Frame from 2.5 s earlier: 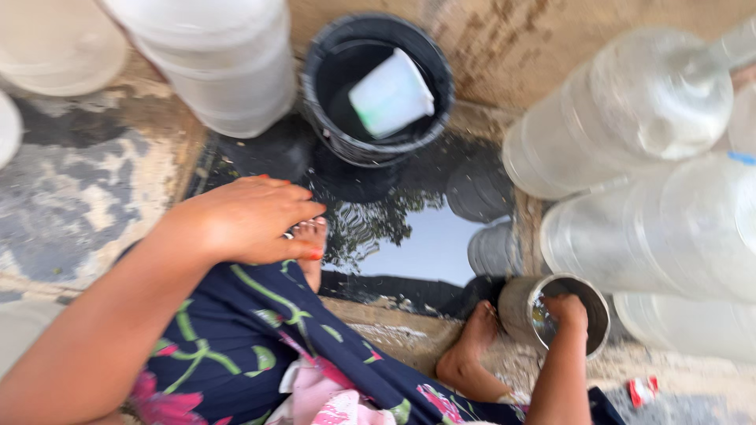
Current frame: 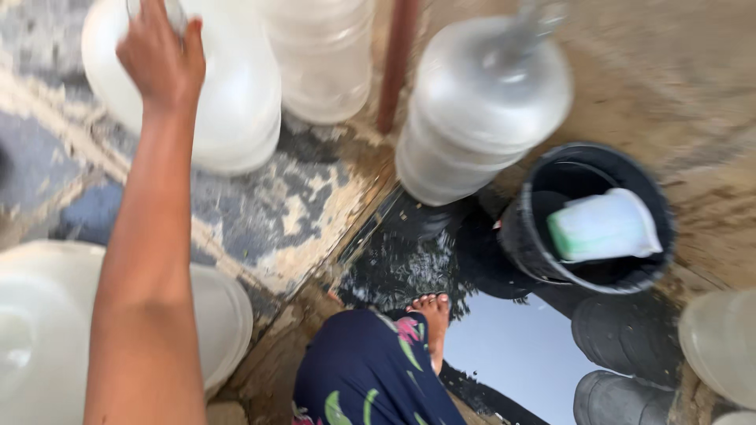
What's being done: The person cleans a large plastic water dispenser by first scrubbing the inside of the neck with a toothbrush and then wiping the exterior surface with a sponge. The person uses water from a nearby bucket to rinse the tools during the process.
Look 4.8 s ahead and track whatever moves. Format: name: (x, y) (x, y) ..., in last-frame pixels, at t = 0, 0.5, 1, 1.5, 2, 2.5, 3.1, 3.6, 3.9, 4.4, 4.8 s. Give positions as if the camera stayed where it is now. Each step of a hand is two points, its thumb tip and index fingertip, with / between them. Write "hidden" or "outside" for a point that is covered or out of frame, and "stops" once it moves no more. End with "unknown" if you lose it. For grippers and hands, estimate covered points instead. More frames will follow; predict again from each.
large translucent plastic water jug: (195, 77) (496, 234) outside outside outside outside outside outside outside outside outside
right hand: (604, 360)/(616, 375) (656, 406)/(611, 383) (635, 407)/(594, 365) (608, 410)/(601, 412) outside outside outside outside outside outside outside

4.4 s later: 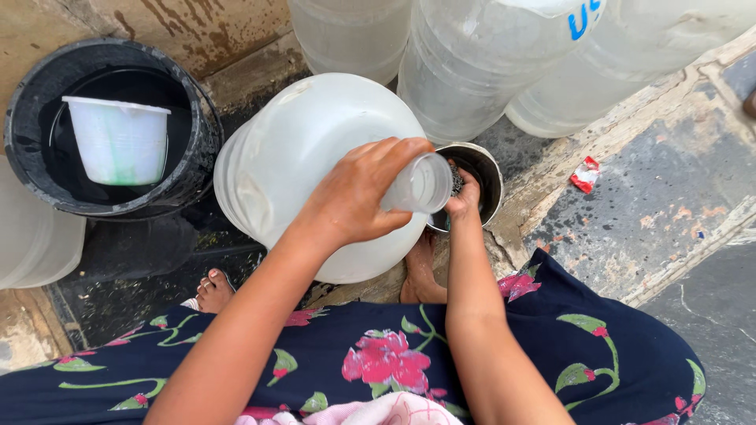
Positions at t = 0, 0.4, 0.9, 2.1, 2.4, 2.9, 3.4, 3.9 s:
large translucent plastic water jug: (317, 177) (331, 165) (337, 165) (332, 167) (328, 169) (310, 163) (260, 155) (272, 154)
handful of dark gravel: (456, 181) (457, 182) (527, 137) (521, 138) (512, 140) hidden hidden hidden
left hand: (405, 209)/(425, 144) (430, 185)/(453, 117) (448, 182)/(468, 119) (455, 186)/(476, 114) (453, 185)/(473, 115) (409, 173)/(411, 100) (323, 169)/(303, 111) (341, 173)/(331, 105)
right hand: (459, 165)/(451, 157) (470, 165)/(460, 155) (560, 125)/(551, 110) (557, 114)/(521, 98) (543, 113)/(514, 95) (481, 133)/(478, 126) (410, 203)/(415, 195) (413, 195)/(412, 200)

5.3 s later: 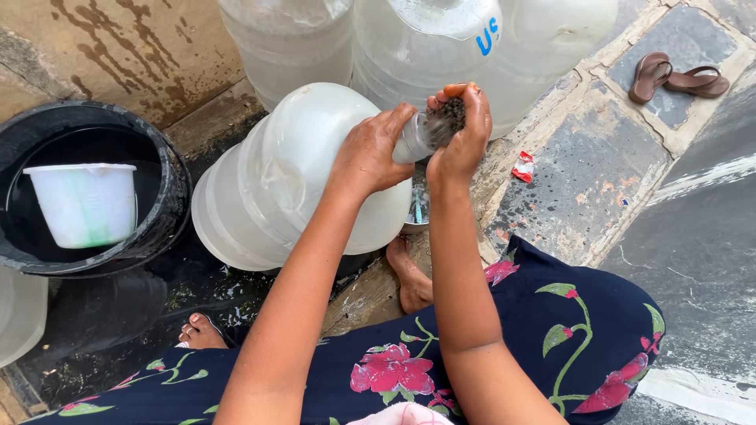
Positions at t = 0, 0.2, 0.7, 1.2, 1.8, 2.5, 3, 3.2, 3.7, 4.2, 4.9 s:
large translucent plastic water jug: (301, 177) (302, 179) (294, 180) (244, 179) (244, 201) (263, 238) (287, 241) (285, 239) (280, 239) (280, 239) (274, 222)
purple and teal toothbrush: (418, 208) (418, 208) (418, 208) hidden hidden (411, 192) (428, 195) (433, 191) (420, 128) (191, 214) (133, 182)
handful of dark gravel: (446, 120) (452, 121) (469, 118) hidden hidden hidden hidden hidden hidden hidden hidden
left hand: (406, 168)/(411, 114) (405, 170)/(410, 114) (404, 171)/(406, 110) (268, 169)/(215, 119) (277, 189)/(213, 136) (286, 186)/(241, 147) (291, 200)/(264, 168) (286, 198)/(279, 171) (215, 218)/(177, 166) (195, 238)/(160, 200) (258, 192)/(247, 140)
right hand: (478, 89)/(457, 92) (497, 98)/(451, 93) (506, 99)/(483, 94) (393, 193)/(403, 174) (413, 208)/(430, 185) (438, 194)/(439, 184) (444, 193)/(449, 188) (455, 196)/(454, 193) (431, 104)/(445, 93) (226, 181)/(251, 141) (220, 14)/(240, 55)

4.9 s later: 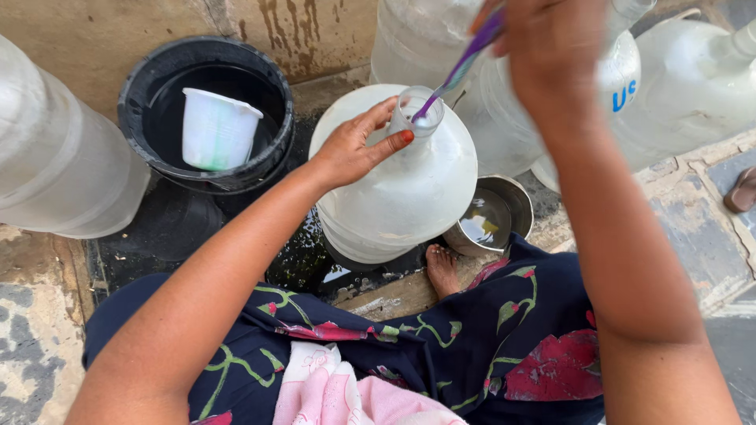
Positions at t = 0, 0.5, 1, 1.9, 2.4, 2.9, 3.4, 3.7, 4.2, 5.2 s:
large translucent plastic water jug: (393, 174) (394, 168) (395, 168) (416, 202) (416, 202) (397, 175) (390, 163) (389, 165) (391, 161) (397, 163)
purple and teal toothbrush: (461, 66) (462, 68) (463, 69) (434, 116) (434, 120) (436, 103) (440, 85) (414, 107) (433, 100) (452, 95)
left hand: (408, 139)/(402, 97) (405, 136)/(401, 95) (407, 134)/(403, 92) (61, 368)/(50, 348) outside/(173, 353) (425, 156)/(399, 91) (422, 154)/(418, 112) (425, 161)/(421, 105) (429, 163)/(426, 109) (444, 135)/(445, 98)

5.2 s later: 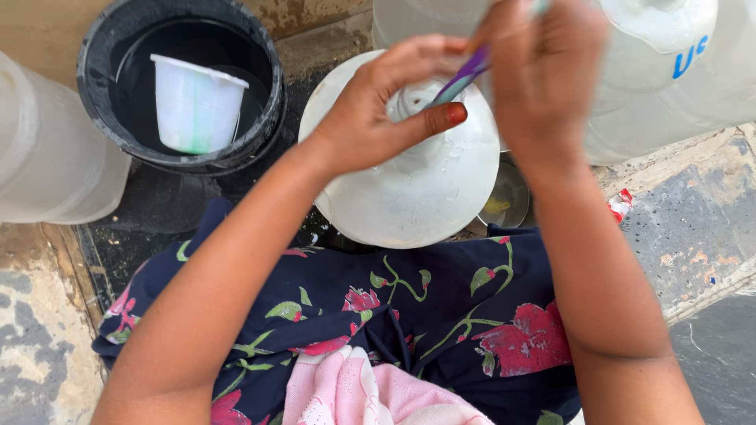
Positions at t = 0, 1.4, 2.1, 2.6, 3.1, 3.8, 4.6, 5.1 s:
purple and teal toothbrush: (467, 73) (466, 49) (491, 43) (514, 40) (442, 70) (449, 66) (435, 82) (414, 104)
left hand: (455, 123)/(457, 75) (415, 123)/(426, 89) (412, 124)/(422, 95) (411, 123)/(423, 98) (412, 124)/(423, 99) (413, 121)/(422, 94) (416, 191)/(409, 59) (410, 170)/(421, 67)
right hand: outside/(487, 41) outside outside outside outside outside/(471, 9) (445, 10)/(443, 43) (411, 45)/(417, 77)

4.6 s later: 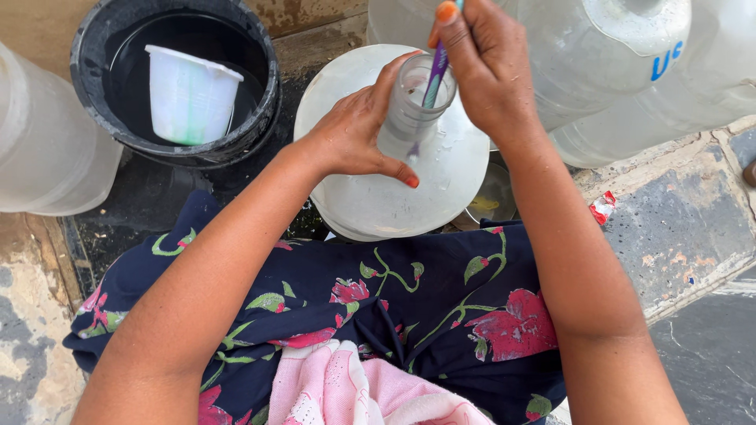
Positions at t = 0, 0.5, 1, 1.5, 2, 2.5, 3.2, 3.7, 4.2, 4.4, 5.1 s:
purple and teal toothbrush: (435, 80) (415, 100) (434, 76) (408, 90) (441, 72) (492, 64) (472, 76) (485, 72) (443, 105) (431, 115) (436, 90)
left hand: (414, 186)/(411, 59) (409, 165)/(421, 68) (393, 190)/(406, 72) (390, 192)/(401, 69) (393, 197)/(395, 70) (395, 191)/(399, 63) (393, 194)/(399, 69) (390, 195)/(395, 64) (387, 216)/(387, 102) (407, 224)/(413, 80) (399, 217)/(391, 82)
right hand: (446, 12)/(443, 45) (414, 43)/(418, 75) (451, 22)/(439, 14) (405, 39)/(415, 65) (476, 15)/(466, 40) outside/(511, 39) (502, 16)/(486, 53) (514, 30)/(500, 54) (396, 98)/(404, 90) (414, 50)/(427, 71) (476, 26)/(456, 64)

